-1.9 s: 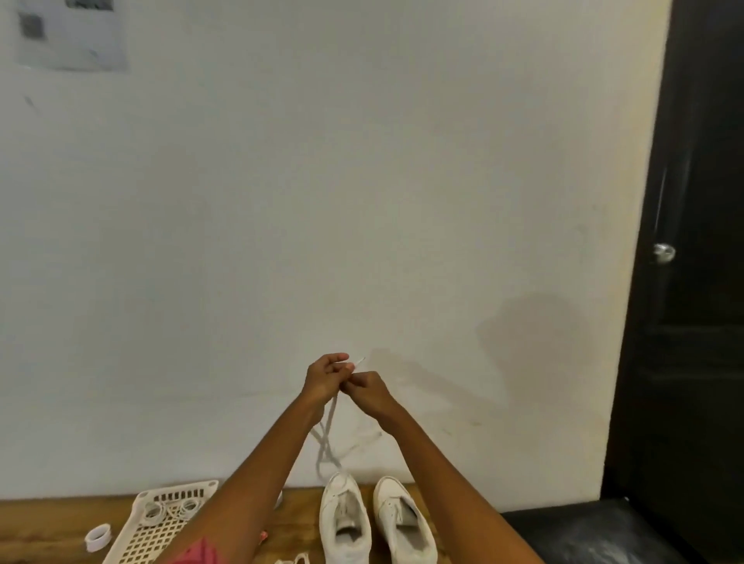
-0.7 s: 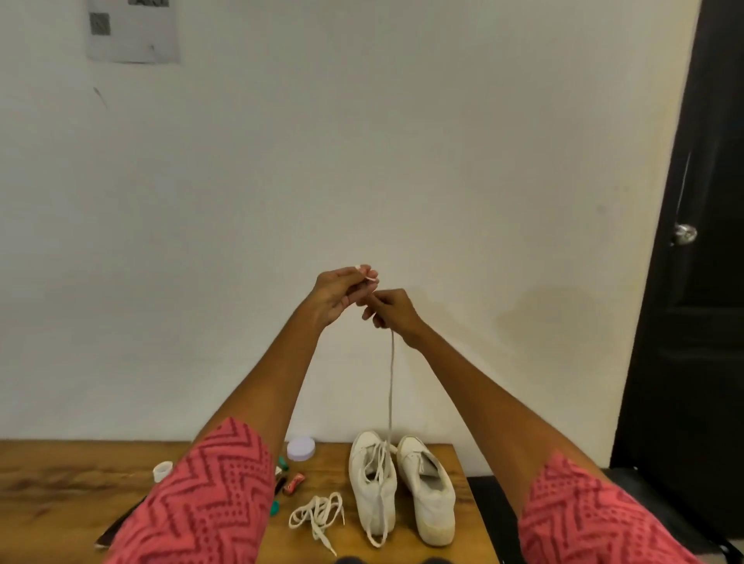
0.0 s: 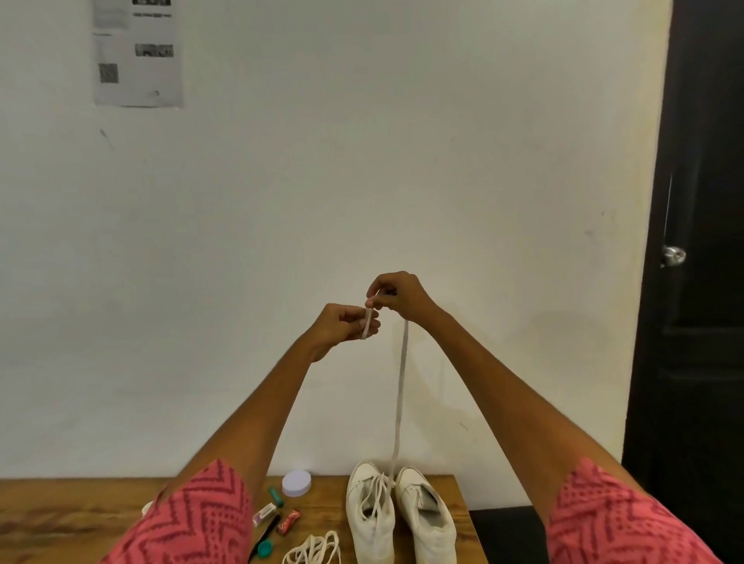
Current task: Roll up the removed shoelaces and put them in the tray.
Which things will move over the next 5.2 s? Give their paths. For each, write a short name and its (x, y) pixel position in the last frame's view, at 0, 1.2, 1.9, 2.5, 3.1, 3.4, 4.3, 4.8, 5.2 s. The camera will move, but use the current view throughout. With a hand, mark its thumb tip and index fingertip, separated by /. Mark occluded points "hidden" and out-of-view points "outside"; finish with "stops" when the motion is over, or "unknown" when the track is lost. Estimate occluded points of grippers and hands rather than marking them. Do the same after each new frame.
white shoelace: (401, 390) (371, 395) (373, 389) (402, 394) (360, 380) (383, 380) (412, 363) (370, 359) (372, 348)
left hand: (366, 321)/(374, 316) (347, 324)/(359, 319) (338, 309)/(341, 301) (355, 334)/(364, 344) (342, 302)/(353, 303) (338, 298)/(345, 294) (367, 304)/(376, 311) (334, 266)/(342, 265) (348, 298)/(352, 302)
right hand: (366, 303)/(371, 300) (356, 315)/(348, 315) (349, 313)/(351, 333) (363, 318)/(374, 324) (359, 323)/(347, 324) (350, 324)/(344, 337) (388, 306)/(386, 294) (350, 301)/(344, 314) (357, 277)/(360, 293)

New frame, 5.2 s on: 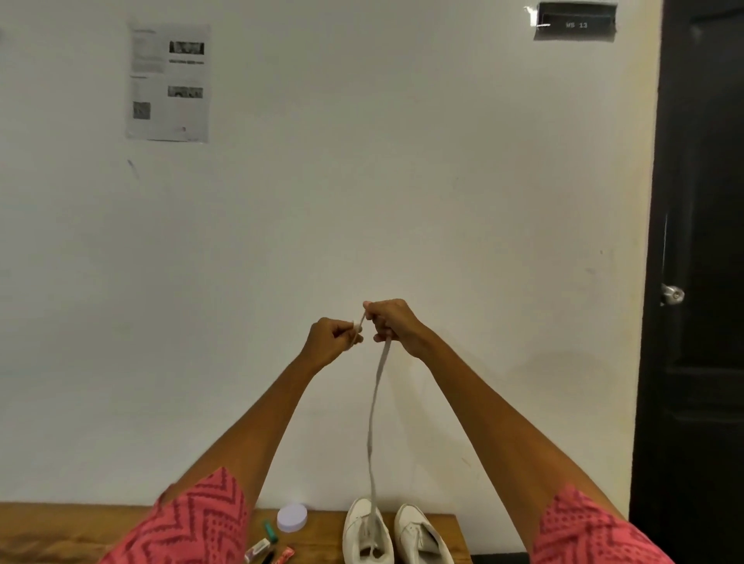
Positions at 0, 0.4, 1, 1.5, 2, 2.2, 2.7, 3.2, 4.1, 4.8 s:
white shoelace: (378, 378) (397, 378) (367, 409) (403, 396) (399, 403) (401, 402) (405, 392) (379, 388) (364, 375) (384, 391)
left hand: (356, 327)/(359, 331) (366, 355)/(366, 363) (361, 356)/(365, 363) (375, 362)/(377, 373) (356, 324)/(360, 320) (344, 335)/(349, 330) (374, 362)/(378, 369) (362, 353)/(374, 358) (362, 342)/(372, 348) (350, 339)/(353, 334)
right hand: (366, 307)/(368, 323) (380, 353)/(370, 338) (358, 377)/(358, 371) (370, 345)/(372, 348) (370, 346)/(363, 365) (362, 358)/(363, 373) (376, 342)/(376, 351) (374, 343)/(367, 352) (373, 368)/(358, 361) (361, 346)/(365, 365)

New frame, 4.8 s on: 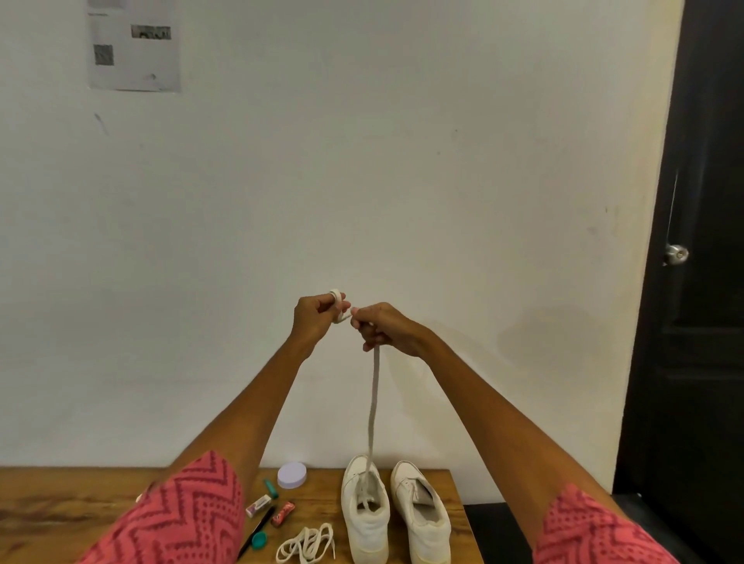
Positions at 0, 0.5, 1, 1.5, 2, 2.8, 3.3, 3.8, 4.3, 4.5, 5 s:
white shoelace: (377, 355) (402, 343) (376, 316) (363, 343) (351, 309) (364, 341) (361, 334) (349, 317) (365, 339) (363, 348) (343, 326)
left hand: (341, 303)/(344, 298) (374, 335)/(378, 345) (357, 313)/(368, 317) (357, 322)/(370, 323) (341, 290)/(350, 289) (364, 331)/(377, 339) (362, 319)/(375, 329) (345, 305)/(352, 306) (367, 332)/(372, 342) (365, 332)/(377, 338) (339, 312)/(351, 314)
right hand: (352, 310)/(356, 329) (383, 288)/(371, 303) (398, 305)/(386, 326) (368, 333)/(357, 326) (357, 323)/(351, 345) (395, 286)/(378, 321) (401, 339)/(401, 338) (360, 341)/(354, 357) (373, 300)/(362, 316) (374, 308)/(366, 320) (361, 324)/(348, 339)

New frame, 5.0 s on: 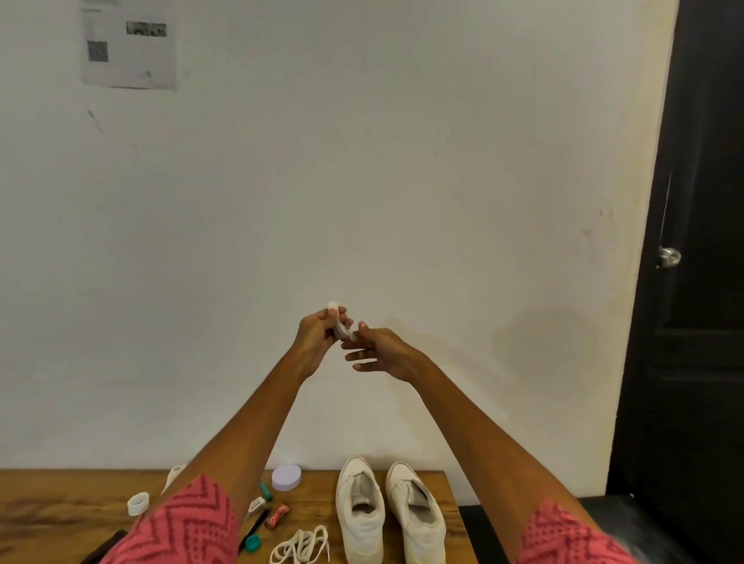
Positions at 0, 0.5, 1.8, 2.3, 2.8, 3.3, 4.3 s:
white shoelace: (339, 327) (336, 316) (251, 424) (209, 492) (201, 545) (195, 560) (206, 547)
left hand: (336, 313)/(347, 315) (337, 324)/(341, 319) (246, 412)/(258, 410) (200, 497)/(202, 497) (202, 551)/(193, 544) (196, 563)/(191, 549) (230, 524)/(224, 521)
right hand: (358, 325)/(344, 340) (338, 344)/(341, 354) (259, 424)/(256, 426) (215, 486)/(216, 491) (208, 533)/(209, 533) (198, 547)/(200, 547) (239, 495)/(244, 503)

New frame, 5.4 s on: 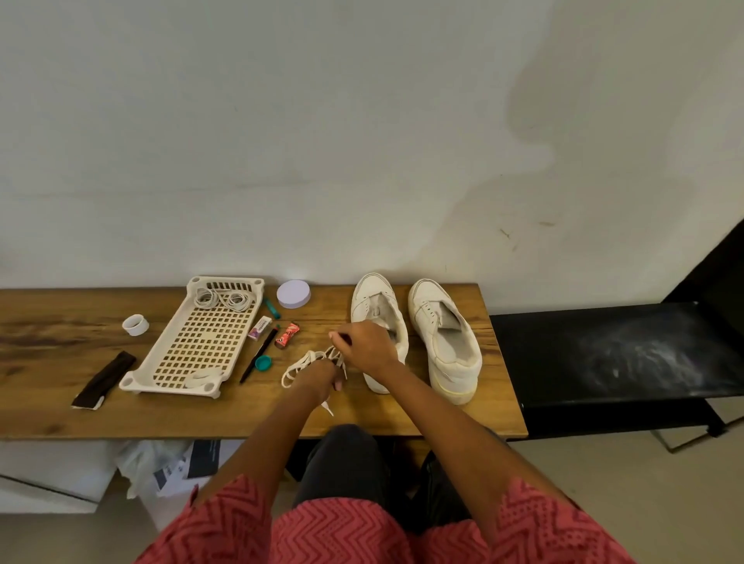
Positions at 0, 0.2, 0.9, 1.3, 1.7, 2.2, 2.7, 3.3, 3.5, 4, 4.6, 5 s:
white shoelace: (312, 363) (311, 360) (319, 358) (304, 367) (302, 328) (468, 115) (439, 170) (404, 213) (450, 209) (465, 198) (432, 197) (299, 186)
left hand: (325, 388)/(335, 393) (318, 387)/(331, 392) (314, 377)/(323, 358) (299, 282)/(310, 277) (266, 103)/(277, 106) unknown
right hand: (333, 329)/(336, 337) (333, 329)/(337, 339) (330, 333)/(335, 335) (302, 284)/(308, 275) (274, 108)/(259, 112) unknown

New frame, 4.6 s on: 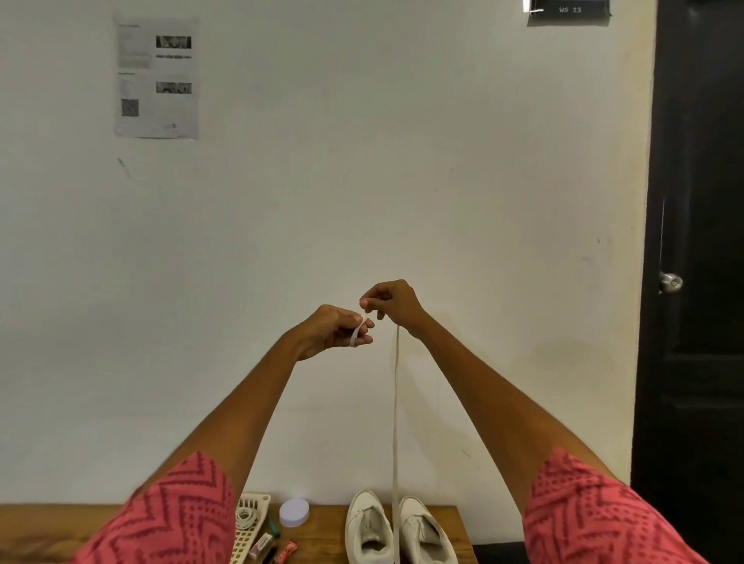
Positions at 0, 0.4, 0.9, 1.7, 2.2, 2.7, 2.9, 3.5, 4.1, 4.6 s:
white shoelace: (395, 407) (345, 402) (363, 395) (397, 397) (350, 387) (380, 393) (388, 386) (393, 377) (387, 382) (362, 378)
left hand: (359, 321)/(369, 328) (347, 311)/(355, 313) (334, 289)/(335, 283) (367, 313)/(373, 315) (351, 281)/(357, 279) (347, 291)/(350, 292) (358, 300)/(362, 301) (358, 270)/(360, 267) (361, 302)/(366, 302) (362, 282)/(372, 284)
right hand: (363, 303)/(363, 303) (357, 319)/(345, 310) (344, 313)/(336, 325) (358, 287)/(379, 303) (361, 294)/(348, 299) (351, 290)/(353, 312) (357, 278)/(367, 302) (370, 291)/(364, 315) (365, 275)/(367, 297) (371, 289)/(362, 300)

